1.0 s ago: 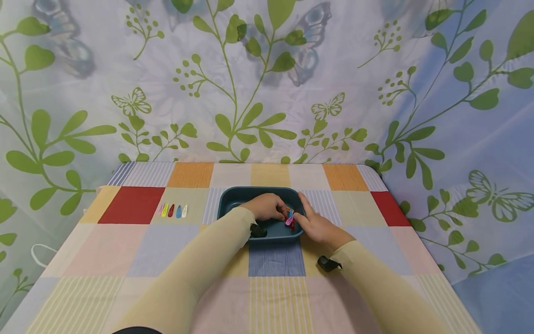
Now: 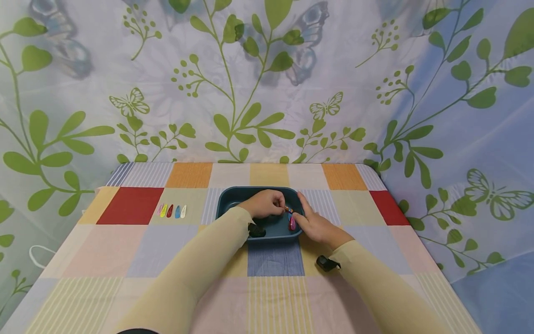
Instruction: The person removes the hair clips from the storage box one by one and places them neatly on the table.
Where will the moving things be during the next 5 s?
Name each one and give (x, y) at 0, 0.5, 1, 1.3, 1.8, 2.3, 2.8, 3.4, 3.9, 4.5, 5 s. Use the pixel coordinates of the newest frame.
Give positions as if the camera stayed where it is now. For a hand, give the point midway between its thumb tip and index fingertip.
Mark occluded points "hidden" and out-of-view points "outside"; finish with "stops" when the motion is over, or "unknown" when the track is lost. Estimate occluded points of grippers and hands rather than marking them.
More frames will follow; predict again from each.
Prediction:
dark red hair clip: (287, 209) (288, 207) (289, 202) (287, 194) (265, 185) (240, 175) (203, 188) (192, 203) (189, 206) stops
left hand: (287, 212) (287, 209) (291, 204) (290, 194) (277, 178) (246, 176) (210, 187) (199, 205) (198, 210) stops

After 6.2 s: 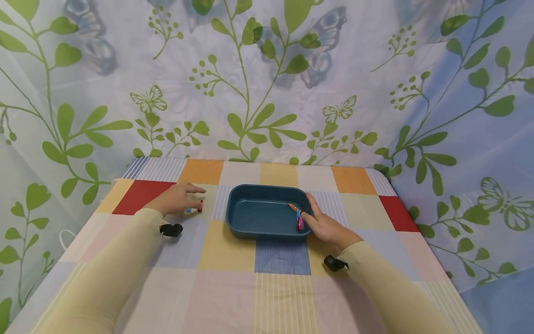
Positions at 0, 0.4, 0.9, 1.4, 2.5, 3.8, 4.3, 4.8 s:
left hand: (207, 199) (229, 184) (265, 189) (289, 197) (303, 218) (306, 224) stops

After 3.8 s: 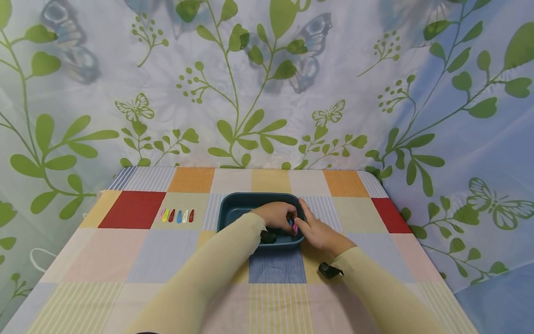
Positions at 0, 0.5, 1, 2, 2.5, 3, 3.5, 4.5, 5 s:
pink hair clip: (295, 228) (295, 228) (295, 227) (293, 225) (292, 223) (292, 222) (290, 222) (290, 225) (286, 216)
left hand: (299, 229) (299, 229) (299, 228) (297, 228) (297, 226) (295, 225) (295, 224) (292, 225) (289, 216)

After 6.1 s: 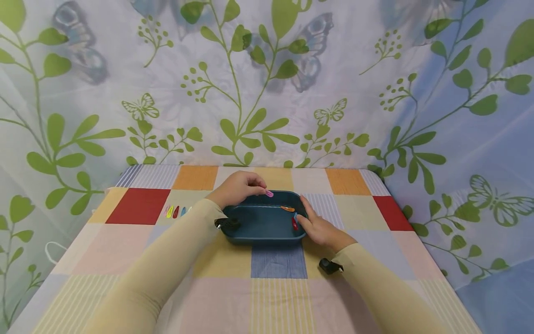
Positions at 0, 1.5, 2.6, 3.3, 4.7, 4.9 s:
pink hair clip: (269, 193) (195, 199) (206, 210) (203, 211) (200, 209) (200, 209)
left hand: (269, 192) (200, 194) (211, 213) (210, 213) (206, 212) (206, 209)

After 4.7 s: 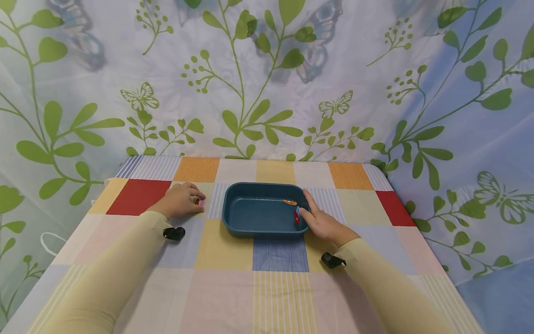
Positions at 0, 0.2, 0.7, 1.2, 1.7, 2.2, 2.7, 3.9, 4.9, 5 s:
left hand: (208, 206) (208, 203) (225, 181) (255, 184) (276, 187) (289, 192) (298, 199) (302, 211) (296, 218) (294, 218)

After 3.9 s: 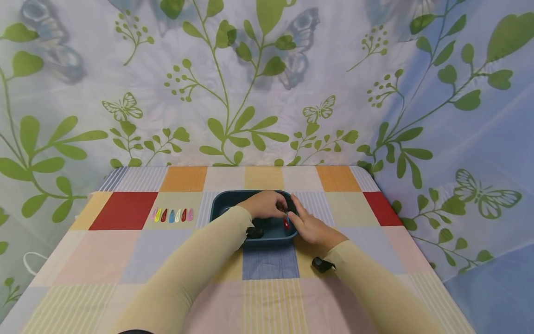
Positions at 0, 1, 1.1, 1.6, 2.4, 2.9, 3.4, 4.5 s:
red hair clip: (285, 224) (280, 224) (280, 224) (279, 223) (281, 215) (283, 210) (284, 207) (267, 181)
left hand: (291, 215) (285, 222) (283, 223) (282, 224) (284, 220) (287, 213) (289, 207) (276, 179)

